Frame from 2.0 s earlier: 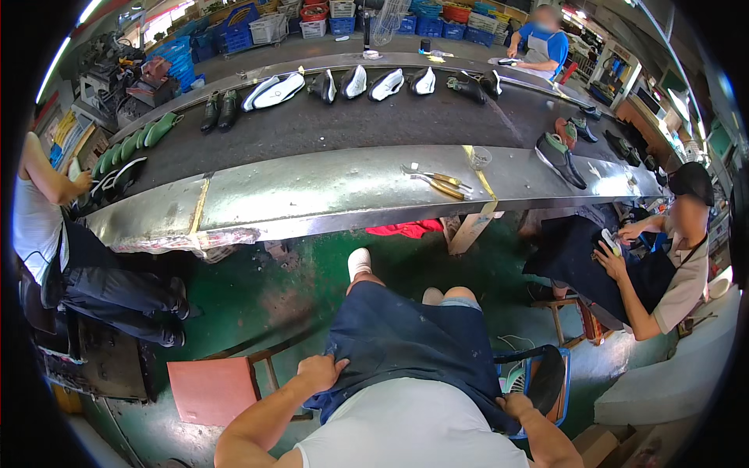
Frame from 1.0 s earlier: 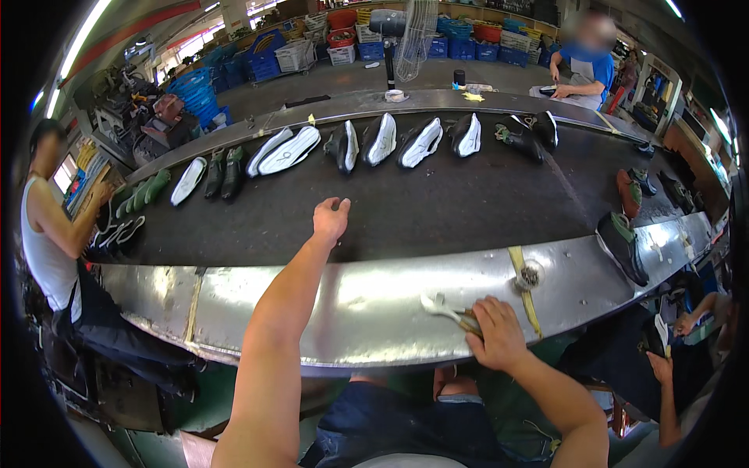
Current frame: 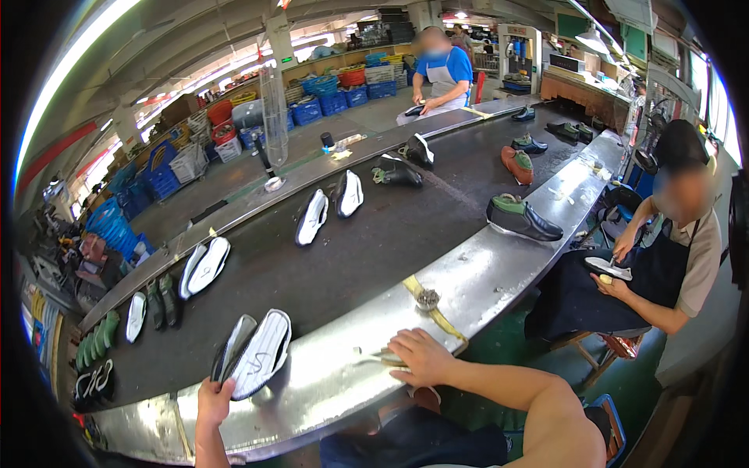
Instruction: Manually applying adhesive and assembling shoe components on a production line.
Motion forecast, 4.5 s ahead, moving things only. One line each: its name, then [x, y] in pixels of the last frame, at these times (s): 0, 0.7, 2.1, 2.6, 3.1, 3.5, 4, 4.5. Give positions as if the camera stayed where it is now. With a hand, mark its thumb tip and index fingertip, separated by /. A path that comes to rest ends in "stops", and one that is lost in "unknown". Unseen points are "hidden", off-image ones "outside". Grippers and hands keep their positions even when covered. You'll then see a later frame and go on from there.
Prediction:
lasting pliers with yellow handles: [384, 359] [471, 437] outside [419, 457] [431, 440] [410, 438] [448, 432] [460, 439]
black shoe on green last with white insole: [262, 353] [272, 380] outside outside outside outside [425, 466] [434, 465]
black shoe on green last with white insole: [233, 349] [224, 378] stops
left hand: [234, 384]/[228, 389] [279, 346]/[259, 342] [395, 460]/[380, 443] [377, 451]/[370, 438] outside/[403, 467] outside/[395, 463] [406, 446]/[405, 443] outside/[427, 460]
right hand: [395, 374]/[393, 348] [477, 457]/[478, 451] outside [438, 464]/[430, 453] [431, 465]/[420, 452] [415, 457]/[412, 448] [442, 455]/[444, 444] [456, 460]/[457, 449]

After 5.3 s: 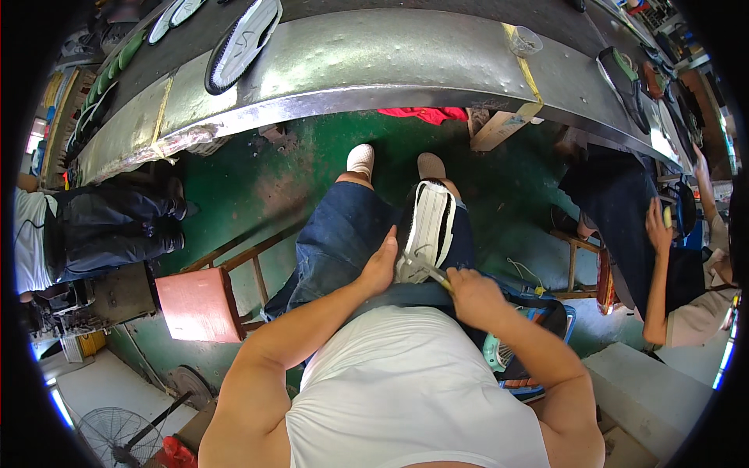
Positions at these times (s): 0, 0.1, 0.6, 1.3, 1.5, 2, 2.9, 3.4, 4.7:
lasting pliers with yellow handles: [433, 274] [432, 276] [451, 248] [437, 233] [433, 249] [448, 261] [471, 251] [448, 243] [475, 223]
black shoe on green last with white insole: [426, 232] [425, 233] [429, 229] [417, 230] [420, 234] [423, 227] [411, 236] [422, 239] [420, 239]
left hand: [395, 240]/[396, 229] [394, 241]/[393, 228] [413, 249]/[420, 220] [402, 260]/[390, 228] [401, 270]/[389, 229] [402, 272]/[391, 217] [415, 237]/[407, 199] [412, 225]/[401, 231] [432, 222]/[426, 219]
right hand: [454, 294]/[456, 280] [451, 297]/[453, 280] [465, 267]/[466, 258] [444, 255]/[451, 258] [444, 270]/[446, 273] [450, 286]/[449, 281] [471, 282]/[469, 272] [457, 267]/[462, 264] [475, 242]/[469, 253]

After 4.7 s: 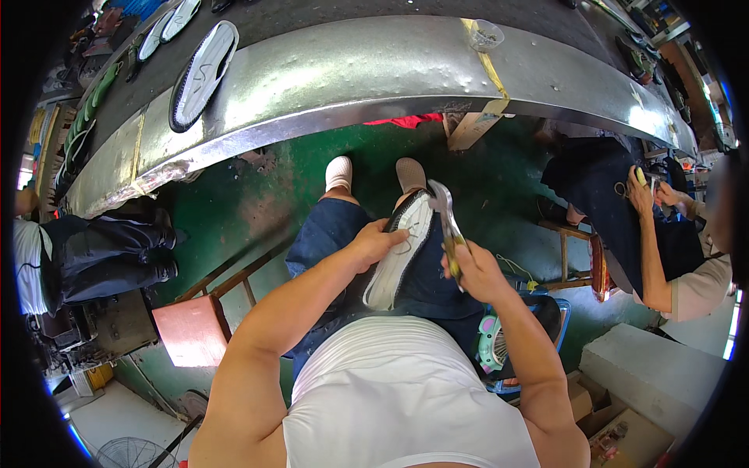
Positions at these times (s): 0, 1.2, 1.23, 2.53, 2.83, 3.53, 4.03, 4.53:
lasting pliers with yellow handles: [451, 230] [408, 269] [408, 269] [427, 271] [411, 280] [423, 292] [417, 304] [417, 304]
black shoe on green last with white insole: [399, 250] [392, 248] [393, 247] [403, 248] [398, 244] [362, 128] [363, 137] [361, 129]
left hand: [409, 233]/[404, 230] [397, 240]/[396, 239] [396, 238]/[396, 237] [392, 285]/[375, 243] [390, 294]/[373, 242] [312, 116]/[381, 119] [321, 119]/[382, 118] [316, 110]/[376, 118]
right hand: [452, 251]/[448, 261] [424, 277]/[425, 267] [423, 274]/[423, 264] [428, 281]/[429, 281] [420, 292]/[427, 291] [432, 301]/[443, 280] [383, 174]/[376, 127] [441, 91]/[418, 90]

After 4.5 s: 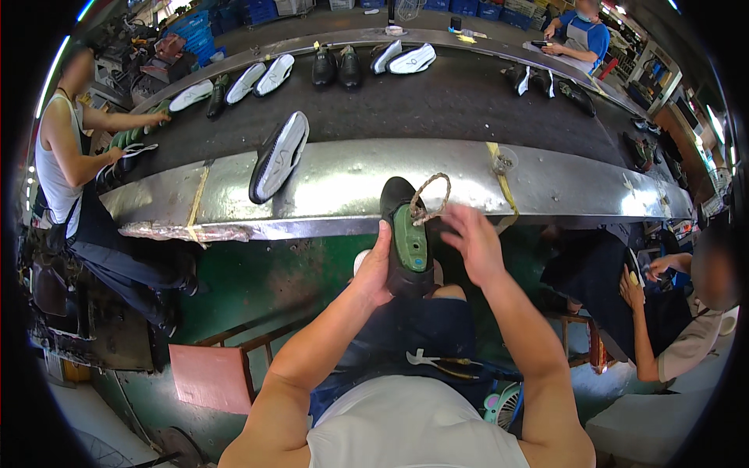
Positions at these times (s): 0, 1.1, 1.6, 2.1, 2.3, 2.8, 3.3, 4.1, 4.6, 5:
lasting pliers with yellow handles: [442, 364] [455, 338] [476, 318] [436, 331] [431, 330] [411, 316] [433, 360] stops
black shoe on green last with white insole: [407, 238] [413, 113] stops
black shoe on green last with white insole: [279, 157] [284, 154] [316, 218] [400, 325] [400, 328] [390, 328] [429, 321] [425, 345] [428, 322] [427, 322]
left hand: [377, 219]/[419, 230] [297, 132]/[275, 127] [307, 191]/[312, 179] [399, 295]/[398, 269] [398, 297]/[397, 272] [384, 293]/[385, 276] [418, 338]/[420, 288] [409, 322]/[412, 304] [417, 340]/[412, 293] [416, 342]/[415, 295]
right hand: [468, 214]/[451, 211] [456, 359]/[458, 347] [467, 345]/[464, 332] [437, 356]/[432, 349] [428, 349]/[419, 345] [416, 331]/[417, 316] [447, 327]/[429, 339] [441, 339]/[428, 348] [448, 321]/[449, 317] [430, 345]/[436, 297]

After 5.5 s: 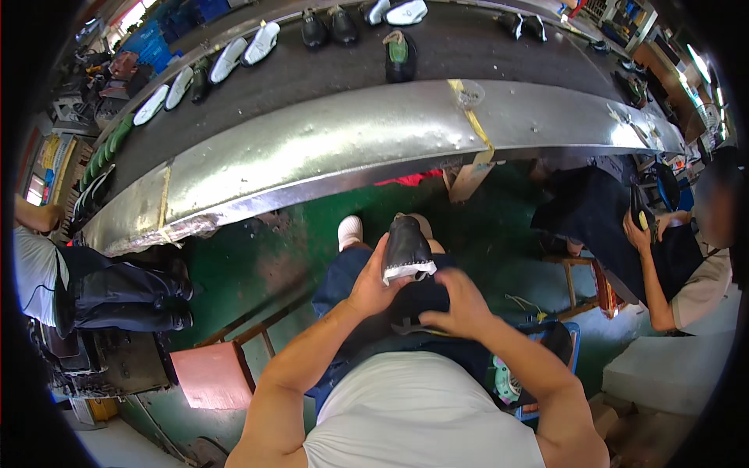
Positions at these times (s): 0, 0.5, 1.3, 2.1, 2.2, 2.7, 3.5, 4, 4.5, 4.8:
lasting pliers with yellow handles: [421, 330] [457, 328] [459, 268] [434, 300] [428, 304] [439, 280] [417, 287] [466, 298] [456, 292] [445, 297]
black shoe on green last with white insole: [407, 249] [406, 275] [412, 287] [416, 288] [416, 284] [417, 280] [412, 285] [405, 257] [407, 291] [411, 290]
left hand: [407, 279]/[386, 233] [409, 278]/[402, 252] [404, 278]/[392, 271] [395, 287]/[397, 280] [387, 278]/[394, 281] [405, 291]/[403, 264] [398, 310]/[387, 287] [389, 276]/[391, 214] [405, 296]/[400, 263] [395, 279]/[390, 277]
right hand: [427, 321]/[436, 280] [467, 350]/[456, 331] [452, 290]/[451, 290] [450, 323]/[448, 304] [446, 327]/[447, 311] [455, 303]/[454, 292] [433, 311]/[437, 306] [470, 308]/[457, 311] [461, 313]/[462, 308] [451, 317]/[456, 316]

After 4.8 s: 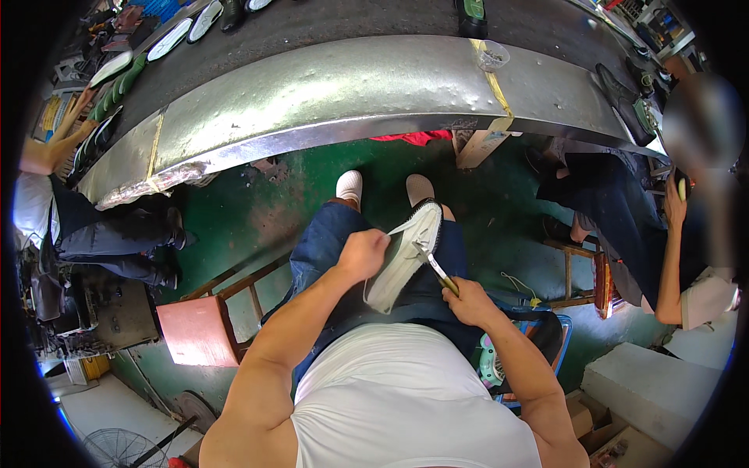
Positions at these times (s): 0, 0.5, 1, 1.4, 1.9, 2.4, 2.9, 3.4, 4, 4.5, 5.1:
lasting pliers with yellow handles: [439, 270] [438, 259] [419, 271] [450, 267] [461, 246] [452, 254] [420, 285] [429, 305] [426, 282] [466, 282] [442, 312]
black shoe on green last with white insole: [404, 256] [411, 258] [399, 257] [409, 259] [407, 257] [405, 258] [404, 258] [413, 259] [415, 259] [404, 234] [387, 147]
left hand: [388, 243]/[383, 240] [403, 249]/[392, 256] [398, 237]/[396, 225] [420, 243]/[411, 228] [420, 241]/[407, 226] [421, 247]/[406, 234] [419, 245]/[403, 234] [409, 272]/[393, 236] [403, 294]/[383, 249] [381, 264]/[384, 230] [350, 138]/[405, 139]
right hand: [443, 291]/[449, 290] [448, 282]/[453, 280] [420, 291]/[416, 288] [460, 291]/[450, 286] [466, 262]/[457, 267] [453, 277]/[460, 283] [441, 302]/[440, 289] [452, 318]/[451, 308] [434, 297]/[439, 294] [464, 299]/[462, 305] [426, 254]/[441, 206]

